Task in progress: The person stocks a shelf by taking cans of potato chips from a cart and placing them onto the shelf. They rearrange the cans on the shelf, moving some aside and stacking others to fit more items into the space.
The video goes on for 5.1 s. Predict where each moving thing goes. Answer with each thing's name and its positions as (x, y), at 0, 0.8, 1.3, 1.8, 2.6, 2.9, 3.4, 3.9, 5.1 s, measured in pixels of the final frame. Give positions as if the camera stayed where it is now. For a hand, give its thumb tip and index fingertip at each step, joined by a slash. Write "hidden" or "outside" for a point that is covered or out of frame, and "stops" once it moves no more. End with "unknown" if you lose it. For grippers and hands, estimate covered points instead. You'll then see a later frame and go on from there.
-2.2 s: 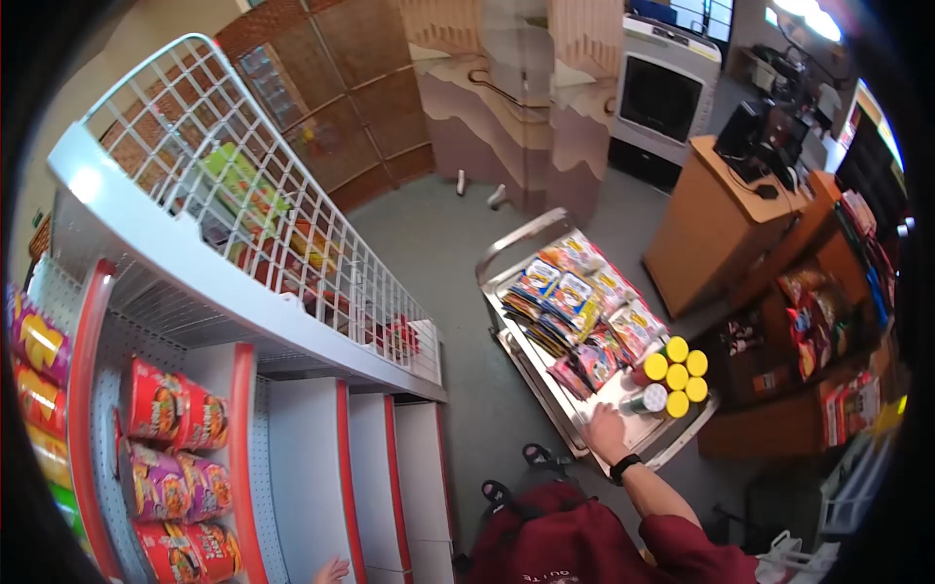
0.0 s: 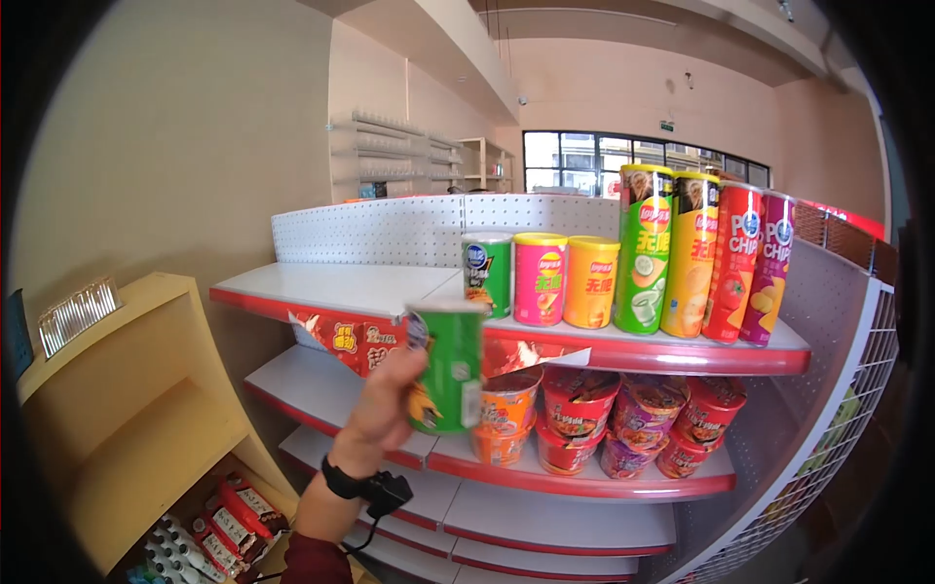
short red Lay's chip can: hidden hidden hidden hidden hidden hidden hidden outside (555, 557)

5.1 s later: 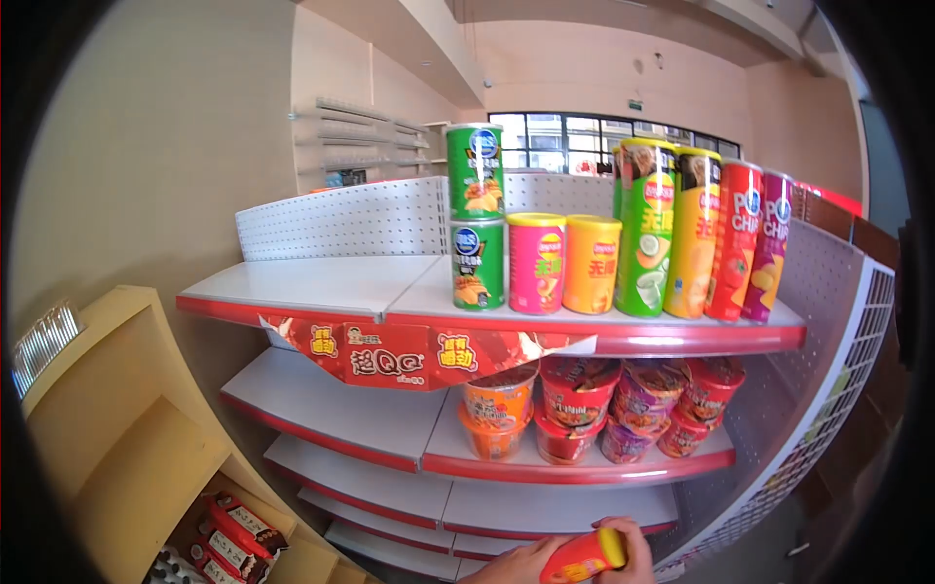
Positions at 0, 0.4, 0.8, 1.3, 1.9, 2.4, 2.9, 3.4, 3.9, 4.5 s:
short red Lay's chip can: (584, 558) (383, 373) (402, 253) (421, 261) (422, 262) (423, 261) (425, 259) (423, 259) hidden hidden
left hand: outside/(573, 540) (417, 431)/(403, 368) (425, 282)/(399, 253) (431, 307)/(415, 261) (432, 305)/(409, 260) (435, 298)/(406, 259) (439, 297)/(407, 262) (434, 295)/(396, 246) (549, 560)/(574, 529) outside
right hand: (597, 569)/(606, 527) (586, 561)/(592, 517) (588, 556)/(585, 526) (633, 418)/(638, 384) (529, 251)/(534, 201) (507, 247)/(534, 188) (467, 205)/(500, 172) (518, 207)/(552, 146) outside unknown

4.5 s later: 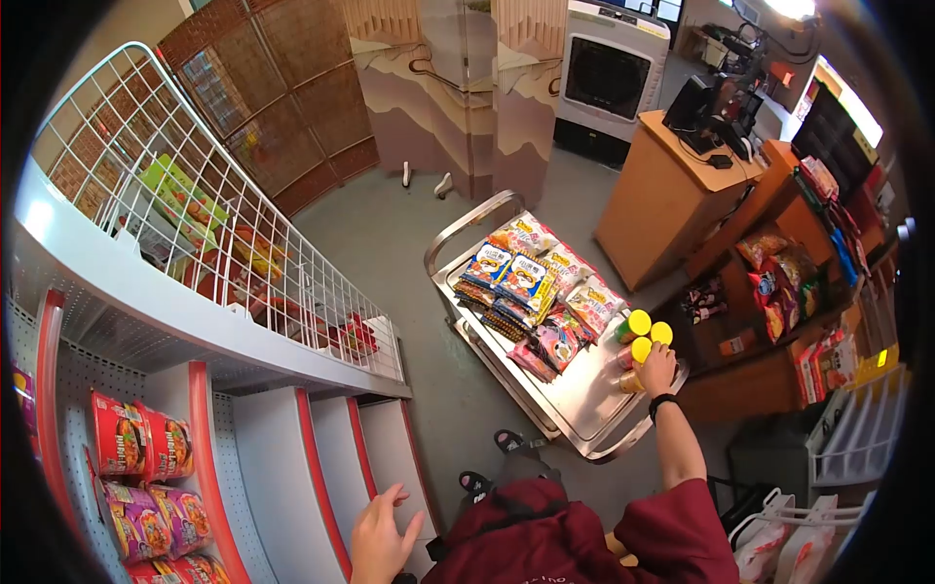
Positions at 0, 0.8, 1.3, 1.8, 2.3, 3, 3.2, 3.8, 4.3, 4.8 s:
short red Lay's chip can: (634, 352) (622, 356) (543, 391) (346, 467) outside hidden hidden hidden hidden hidden
left hand: (423, 516)/(399, 486) (461, 493)/(440, 464) (456, 444)/(468, 428) (395, 487)/(321, 501) outside unknown
right hand: (637, 365)/(655, 348) (621, 359)/(637, 341) (583, 402)/(587, 349) (378, 475)/(331, 403) outside unknown

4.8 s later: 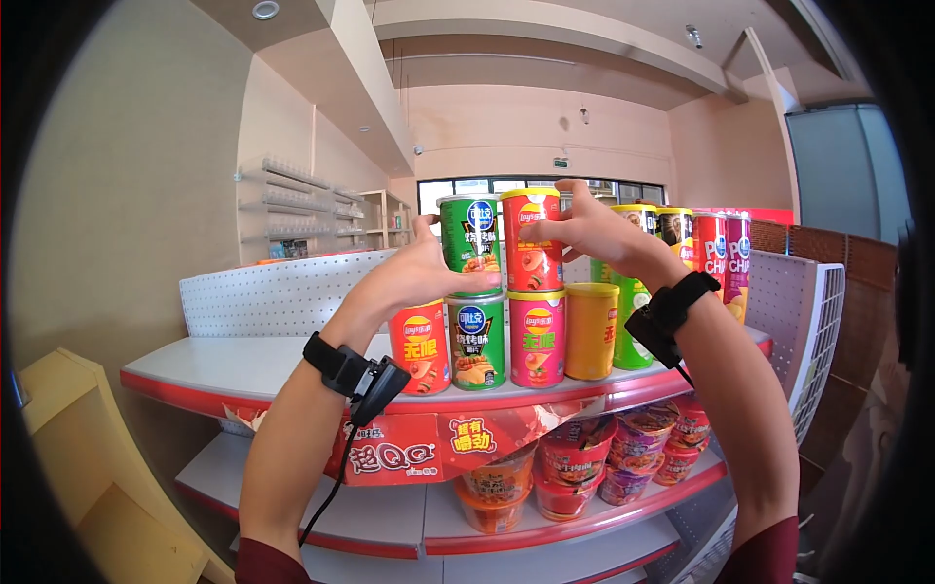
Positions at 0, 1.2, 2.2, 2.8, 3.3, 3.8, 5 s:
short yellow Lay's chip can: hidden hidden outside (435, 443) (408, 322) (390, 208) (618, 197)
left hand: (499, 280)/(430, 219) outside outside (510, 509)/(451, 418) unknown

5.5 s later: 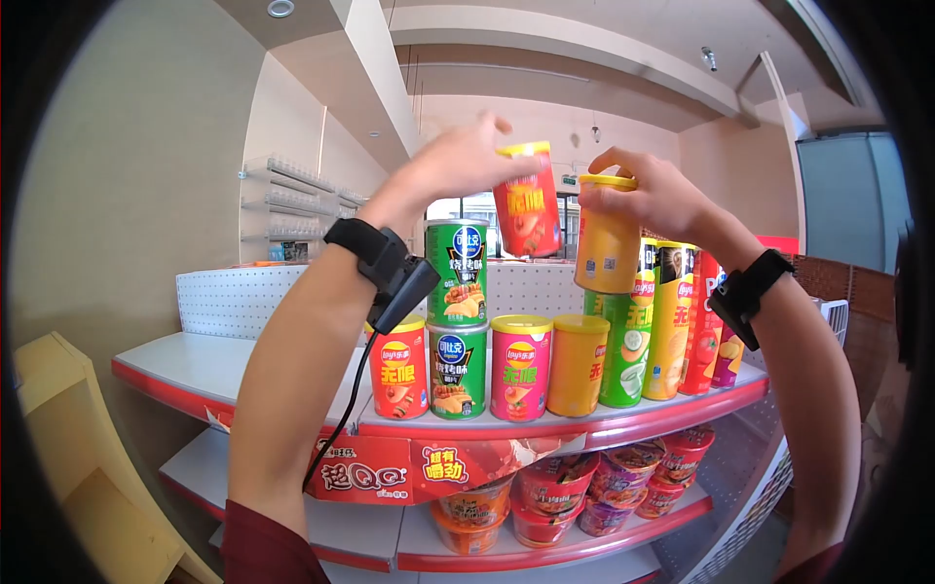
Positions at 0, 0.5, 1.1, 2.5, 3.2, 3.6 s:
short red Lay's chip can: (526, 200) (340, 179) (379, 263) (394, 268) stops
short yellow Lay's chip can: (609, 234) (578, 245) (566, 271) (549, 269) (574, 271) (579, 273)
left hand: (542, 168)/(496, 131) (363, 128)/(333, 122) (393, 216)/(366, 207) (414, 264)/(384, 237) (419, 276)/(395, 251) (417, 290)/(401, 260)
right hand: (587, 194)/(600, 177) (551, 209)/(583, 198) (542, 238)/(572, 228) (518, 237)/(528, 220) (549, 227)/(550, 229) (557, 228)/(546, 227)

